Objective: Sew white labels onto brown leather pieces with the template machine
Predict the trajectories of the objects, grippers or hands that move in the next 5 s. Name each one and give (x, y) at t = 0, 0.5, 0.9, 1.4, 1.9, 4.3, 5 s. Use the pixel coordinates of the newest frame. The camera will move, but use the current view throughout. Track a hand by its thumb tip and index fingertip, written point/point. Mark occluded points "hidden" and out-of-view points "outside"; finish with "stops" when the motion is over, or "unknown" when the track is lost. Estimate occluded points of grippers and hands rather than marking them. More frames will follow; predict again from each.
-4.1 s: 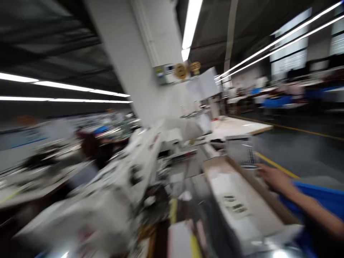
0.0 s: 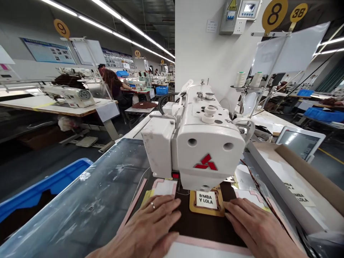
brown leather piece: (201, 220) (202, 221) (207, 220) (209, 217) (207, 216) (176, 256) (180, 248)
left hand: (172, 232)/(182, 216) (183, 244)/(194, 220) (184, 230)/(190, 213) (182, 213)/(190, 216) (181, 213)/(190, 218) (169, 250)/(176, 238) (173, 256)/(181, 249)
right hand: (231, 212)/(221, 204) (208, 199)/(206, 209) (238, 228)/(233, 221) (240, 222)/(233, 223) (240, 222)/(234, 225) outside outside

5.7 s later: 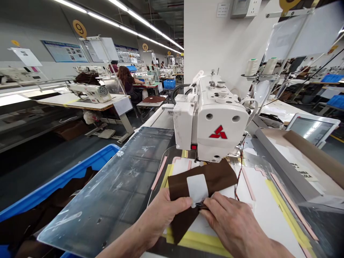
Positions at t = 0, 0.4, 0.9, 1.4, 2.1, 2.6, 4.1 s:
metal thread snips: (200, 205) (200, 208) (199, 208) (210, 205) (208, 201) stops
left hand: (199, 199)/(201, 193) (199, 207)/(203, 196) (196, 209)/(197, 208) (200, 198)/(203, 191) (204, 194)/(203, 190) (202, 195)/(204, 192) (200, 198)/(200, 184)
right hand: (205, 208)/(207, 212) (204, 209)/(207, 215) (208, 210)/(208, 218) (211, 208)/(214, 213) (210, 204)/(212, 210) (209, 202)/(212, 211) (209, 204)/(213, 213)

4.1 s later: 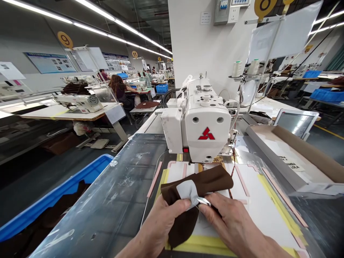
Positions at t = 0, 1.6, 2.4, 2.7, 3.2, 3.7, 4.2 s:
brown leather piece: (193, 195) (181, 203) (203, 230) (205, 224) (206, 223) (206, 229) (211, 227)
white BIMBA Y LOLA label: hidden hidden (199, 243) (198, 241) (203, 246) (205, 256) (207, 256)
metal thread snips: (204, 201) (229, 187) (210, 200) (227, 206) (195, 219) (198, 232) (191, 226)
left hand: (195, 200)/(195, 187) (187, 250)/(188, 234) outside outside/(189, 255) outside/(198, 247) outside/(200, 251) outside/(202, 253)
right hand: (204, 206)/(209, 215) (231, 191)/(226, 193) (211, 205)/(220, 211) (226, 210)/(233, 216) (202, 212)/(214, 225) (198, 233)/(203, 236) (199, 224)/(206, 233)

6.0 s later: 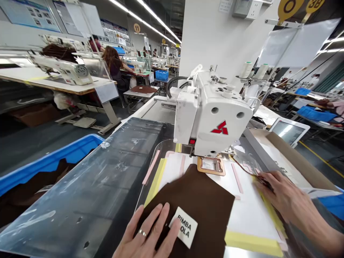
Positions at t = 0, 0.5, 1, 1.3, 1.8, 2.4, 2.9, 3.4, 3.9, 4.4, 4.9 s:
brown leather piece: (193, 211) (196, 195) (199, 186) (197, 191) (204, 194) (203, 209) (210, 190) (221, 188) (216, 193) (202, 203) (201, 188)
white BIMBA Y LOLA label: (183, 227) (178, 219) (174, 213) (172, 209) (184, 208) (265, 202) stops
metal thread snips: (264, 182) (268, 189) stops
right hand: (259, 183)/(260, 179) (201, 219)/(203, 225) (179, 205)/(186, 209) (198, 208)/(201, 216) (184, 216)/(188, 221) (269, 227)/(262, 209) (239, 211)/(230, 213) (252, 209)/(241, 199) outside/(202, 209) (229, 212)/(214, 197) (225, 201)/(219, 188)

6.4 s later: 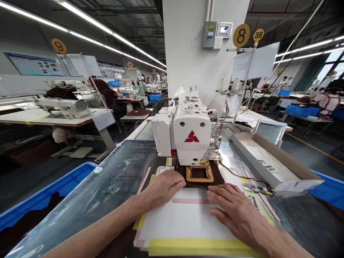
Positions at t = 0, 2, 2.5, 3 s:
brown leather piece: (198, 179) hidden (146, 163) (146, 163)
right hand: (211, 211)/(205, 197) (201, 221)/(207, 188) (204, 209)/(203, 194) (205, 172)/(206, 177)

